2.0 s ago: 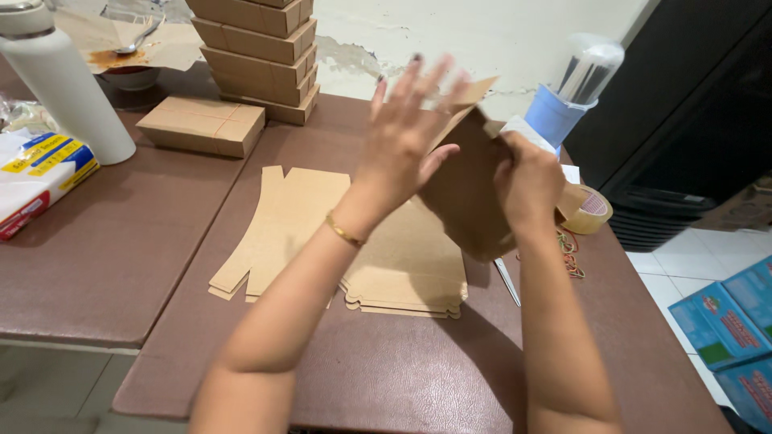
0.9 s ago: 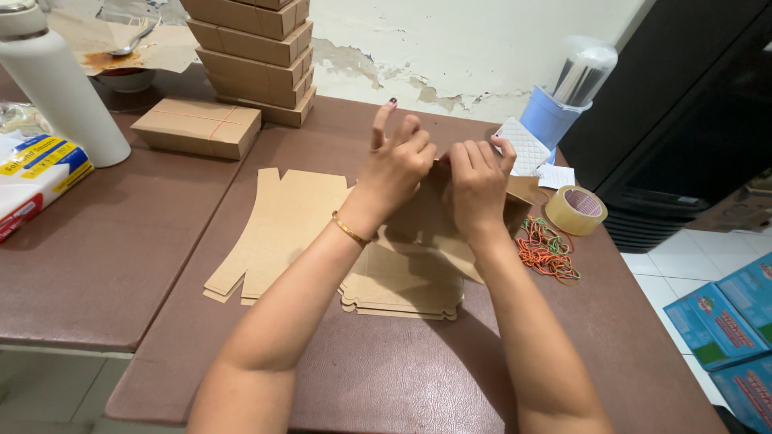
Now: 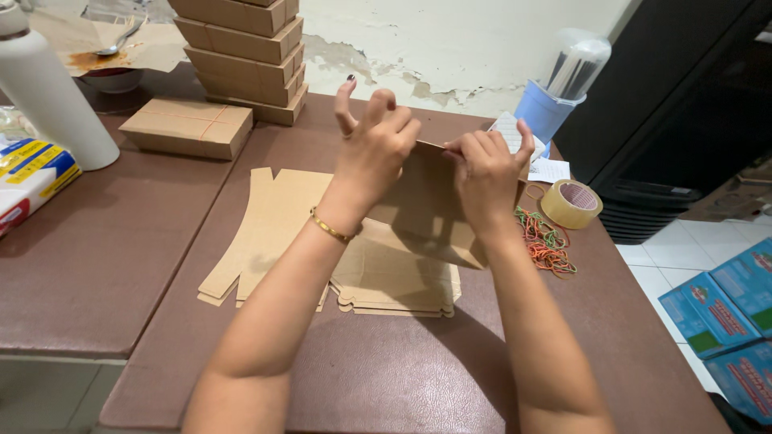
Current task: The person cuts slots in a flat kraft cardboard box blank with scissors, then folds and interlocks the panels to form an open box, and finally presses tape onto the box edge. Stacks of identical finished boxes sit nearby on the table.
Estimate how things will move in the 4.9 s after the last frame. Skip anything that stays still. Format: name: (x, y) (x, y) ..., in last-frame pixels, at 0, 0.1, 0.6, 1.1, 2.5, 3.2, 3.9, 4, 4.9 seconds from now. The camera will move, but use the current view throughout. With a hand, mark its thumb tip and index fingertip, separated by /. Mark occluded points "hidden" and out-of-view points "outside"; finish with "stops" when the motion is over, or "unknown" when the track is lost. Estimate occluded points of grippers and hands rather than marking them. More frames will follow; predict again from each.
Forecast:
kraft cardboard box with hinged lid: (432, 200) (428, 199) (427, 194) (416, 186) (413, 173) (431, 166) (448, 152) (448, 146) (449, 109)
left hand: (395, 134)/(405, 137) (395, 134)/(408, 137) (389, 126)/(402, 130) (378, 114)/(389, 122) (369, 109)/(369, 117) (365, 115)/(371, 122) (384, 134)/(327, 101) (384, 135)/(345, 124) (385, 136)/(374, 120)
right hand: (453, 150)/(454, 154) (457, 148)/(452, 150) (459, 147)/(459, 147) (470, 139)/(469, 144) (496, 145)/(486, 143) (539, 126)/(526, 135) (535, 136)/(516, 142) (539, 136)/(520, 145) (471, 144)/(546, 91)

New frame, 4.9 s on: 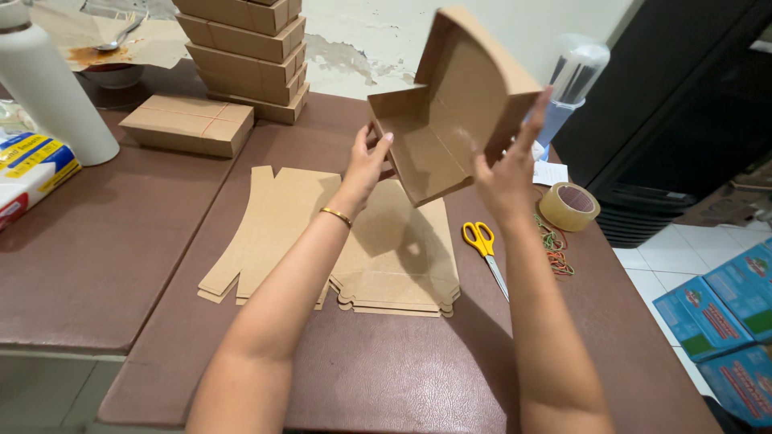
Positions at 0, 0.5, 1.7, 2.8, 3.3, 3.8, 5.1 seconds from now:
kraft cardboard box with hinged lid: (454, 111) (451, 122) (446, 142) (443, 162) (427, 164) (446, 158) (424, 163)
roll of clear packing tape: (569, 206) (569, 206) (569, 206) (569, 206) (569, 206) (569, 206) (584, 201)
left hand: (389, 136)/(378, 121) (384, 136)/(376, 125) (445, 184)/(440, 124) (434, 175)/(441, 153) (427, 178)/(425, 154) (428, 156)/(394, 101) (399, 196)/(407, 166)
right hand: (474, 145)/(550, 94) (467, 145)/(552, 92) (457, 168)/(468, 115) (455, 177)/(457, 123) (441, 192)/(437, 140) (460, 166)/(482, 119) (580, 220)/(587, 208)

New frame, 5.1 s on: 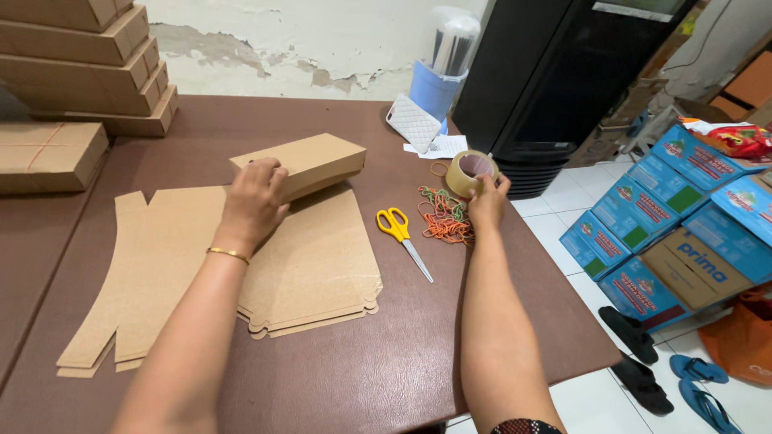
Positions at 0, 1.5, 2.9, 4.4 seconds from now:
kraft cardboard box with hinged lid: (304, 166) (272, 177) (286, 195) (290, 191)
roll of clear packing tape: (472, 174) (308, 158) (304, 155) (324, 181)
left hand: (287, 207)/(284, 173) (281, 206)/(288, 187) (290, 208)/(272, 168) (285, 203)/(269, 167)
right hand: (473, 191)/(477, 179) (321, 164)/(319, 118) (308, 142)/(313, 114) (326, 166)/(331, 140)

